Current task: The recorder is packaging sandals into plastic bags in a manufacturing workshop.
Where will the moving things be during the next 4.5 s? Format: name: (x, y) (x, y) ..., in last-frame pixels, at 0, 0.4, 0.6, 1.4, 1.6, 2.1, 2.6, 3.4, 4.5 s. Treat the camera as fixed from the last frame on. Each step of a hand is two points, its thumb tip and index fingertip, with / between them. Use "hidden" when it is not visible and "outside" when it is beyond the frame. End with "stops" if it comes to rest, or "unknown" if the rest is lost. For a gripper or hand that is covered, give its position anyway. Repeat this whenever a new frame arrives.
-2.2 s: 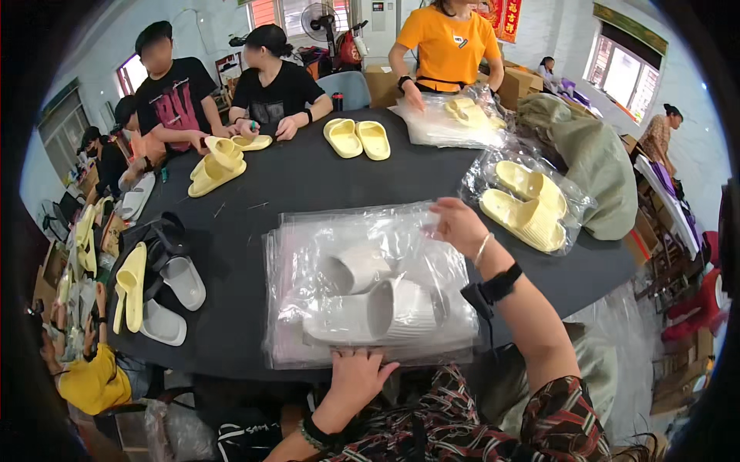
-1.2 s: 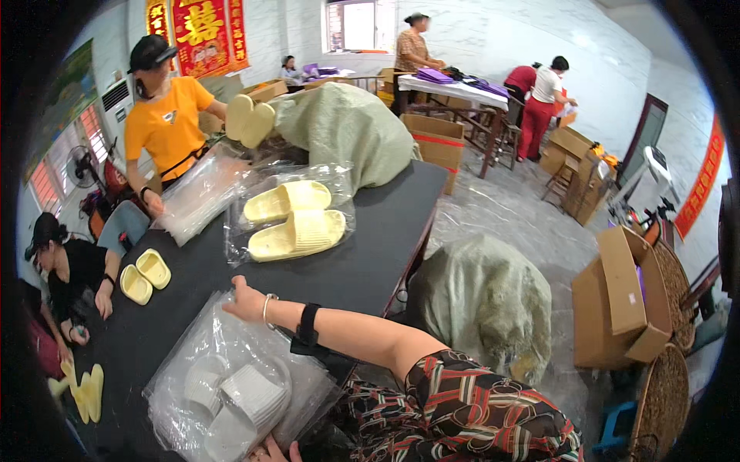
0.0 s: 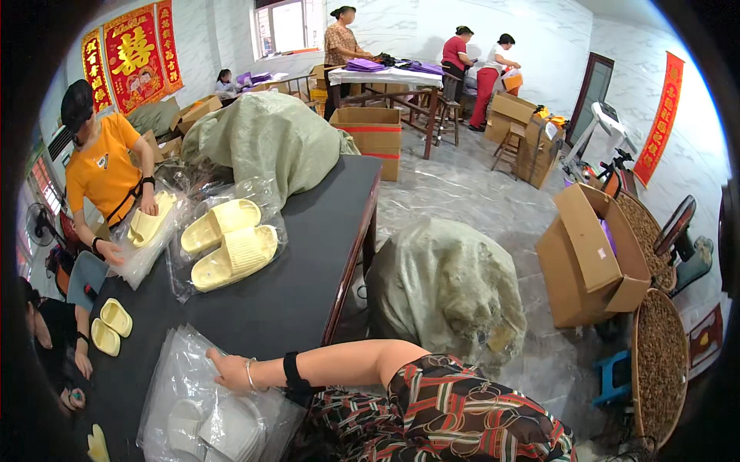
pair of white sandals: (215, 427) (215, 427) (215, 427) (215, 427) (215, 427) (215, 427) (215, 427) (204, 442) (206, 442)
clear plastic bag: (214, 402) (215, 402) (214, 404) (213, 410) (221, 399) (211, 430) (209, 426) (201, 435) (202, 430)
left hand: outside (130, 458)/(146, 458) (133, 456)/(144, 456) outside outside/(140, 456) outside outside outside/(179, 453) (204, 455)/(195, 460)
right hand: (216, 379)/(209, 356) (216, 375)/(210, 356) (218, 376)/(211, 357) (240, 392)/(214, 356) (264, 391)/(232, 367) (257, 394)/(222, 375) (185, 337)/(185, 327) (286, 406)/(210, 380) (290, 409)/(214, 384)

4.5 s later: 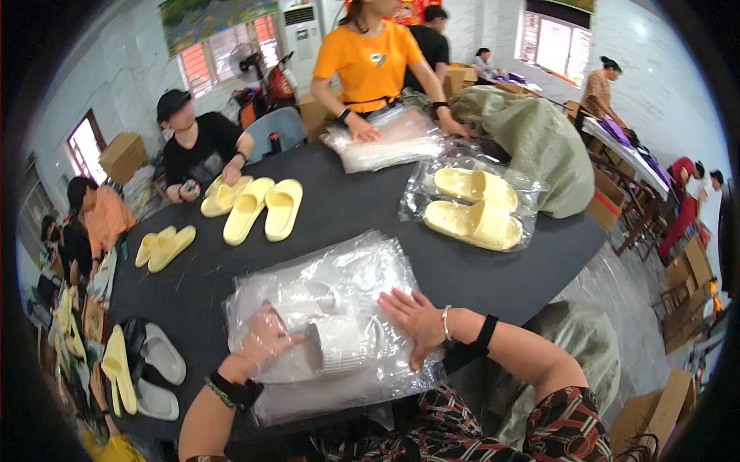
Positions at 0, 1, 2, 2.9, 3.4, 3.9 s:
pair of white sandals: (321, 333) (183, 389) stops
left hand: (298, 337)/(282, 331) (196, 342)/(182, 341) (246, 289)/(237, 286) (421, 390)/(417, 349) (423, 389)/(422, 353) (329, 314)/(314, 283)
right hand: (419, 367)/(380, 300) (425, 373)/(379, 354) (426, 373)/(380, 352) (381, 244)/(389, 250) (377, 249)/(375, 226) (401, 376)/(380, 325)

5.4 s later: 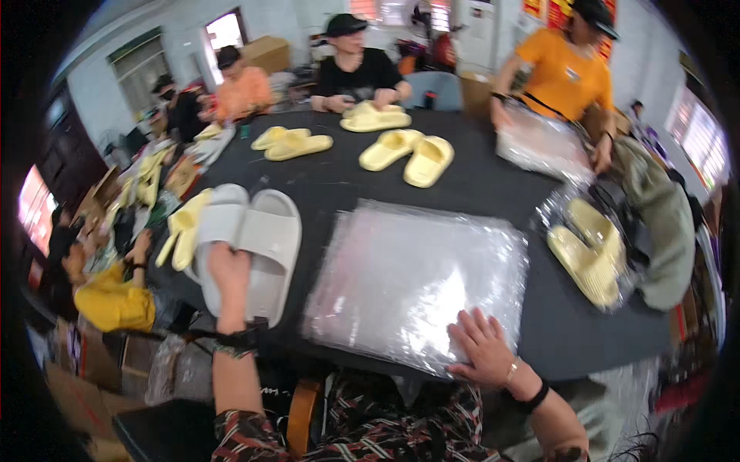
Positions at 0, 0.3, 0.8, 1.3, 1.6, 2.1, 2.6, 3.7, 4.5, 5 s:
pair of white sandals: (249, 246) (440, 243) (409, 245) (445, 277) (431, 308) (383, 287) (434, 269) (421, 244) (322, 236) (184, 205)
left hand: (242, 247)/(237, 240) (402, 241)/(399, 231) (402, 230)/(389, 229) (423, 275)/(415, 268) (423, 300)/(414, 292) (375, 279)/(362, 277) (395, 266)/(376, 264) (404, 225)/(392, 220) (317, 226)/(309, 225) (200, 197)/(194, 194)
right hand: (451, 368)/(454, 326) (452, 369)/(457, 326) (449, 368)/(456, 325) (506, 345)/(509, 298) (502, 334)/(502, 299) (465, 329)/(476, 302) (448, 323)/(458, 290) (457, 325)/(479, 299) (449, 351)/(471, 314) (450, 353)/(472, 314)

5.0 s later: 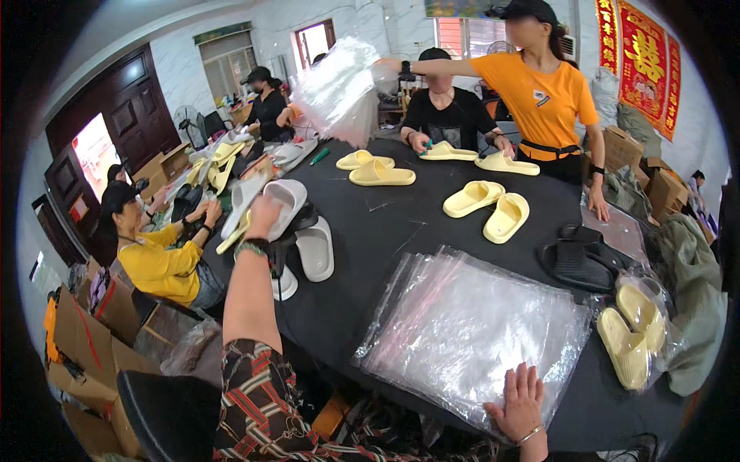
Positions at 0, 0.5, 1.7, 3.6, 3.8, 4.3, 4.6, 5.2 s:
pair of white sandals: (264, 206) (272, 248) stops
pair of yellow sandals: (631, 335) (631, 335) (631, 335) (625, 332) (637, 343) (632, 361) stops
clear plastic bag: (634, 329) (634, 329) (634, 329) (627, 332) (638, 343) (660, 386) hidden (514, 278)
stack of clear plastic bags: (474, 340) (474, 340) (484, 345) (491, 342) stops
left hand: (280, 202)/(274, 197) (409, 281)/(402, 258) (427, 302)/(423, 276) (467, 389)/(479, 358) (481, 397)/(491, 364) stops
right hand: (485, 405)/(515, 373) (490, 403)/(516, 371) (554, 402)/(587, 381) (635, 351)/(636, 360) (653, 376)/(651, 370) unknown

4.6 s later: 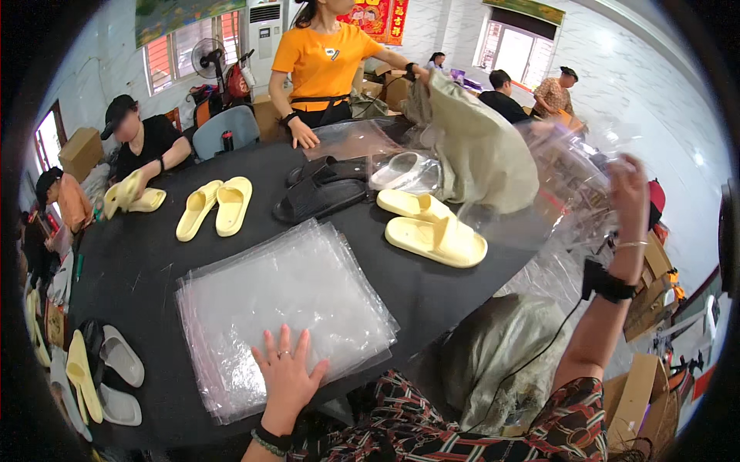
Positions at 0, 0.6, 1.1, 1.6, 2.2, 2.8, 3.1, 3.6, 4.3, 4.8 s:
clear plastic bag: (553, 196) (248, 258) (284, 315) (280, 324) (275, 331) (273, 350) (260, 345) (289, 317) (300, 313) (300, 317)
left hand: (326, 362)/(303, 336) (329, 364)/(307, 338) (327, 362)/(302, 337) (324, 364)/(303, 339) (322, 368)/(296, 341) outside/(340, 456) (255, 322)/(245, 298) (316, 243)/(304, 240) (328, 229)/(322, 228) (343, 233)/(335, 229)
right hand: (615, 164)/(616, 155) (348, 249)/(357, 228) (363, 295)/(381, 266) (364, 305)/(364, 277) (356, 308)/(352, 302) (366, 322)/(362, 316) (365, 325)/(361, 319) (358, 334)/(356, 325) (388, 350)/(382, 342) (376, 348)/(370, 303)

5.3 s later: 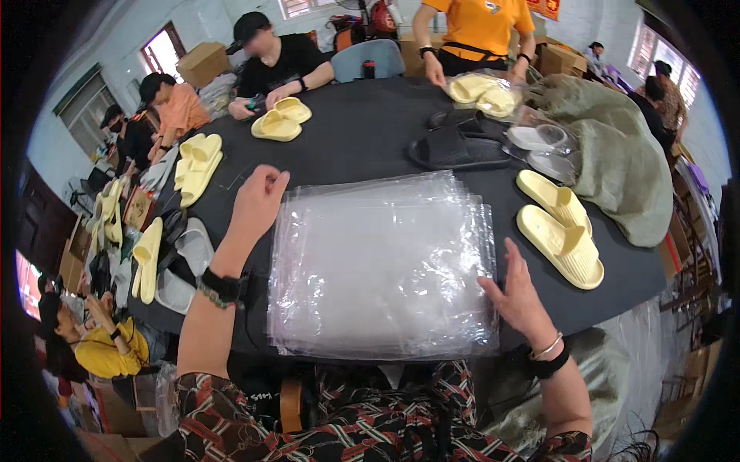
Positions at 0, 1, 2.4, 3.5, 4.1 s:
pair of yellow sandals: (558, 229) (558, 229) (561, 245) (371, 219) (395, 304)
left hand: (289, 177)/(279, 177) (383, 330)/(378, 287) (553, 227)/(553, 223) (364, 204)/(360, 196) (391, 289)/(386, 272)
right hand: (481, 286)/(509, 244) (428, 328)/(429, 283) (410, 342)/(417, 299) (430, 344)/(433, 302) (432, 352)/(452, 285)

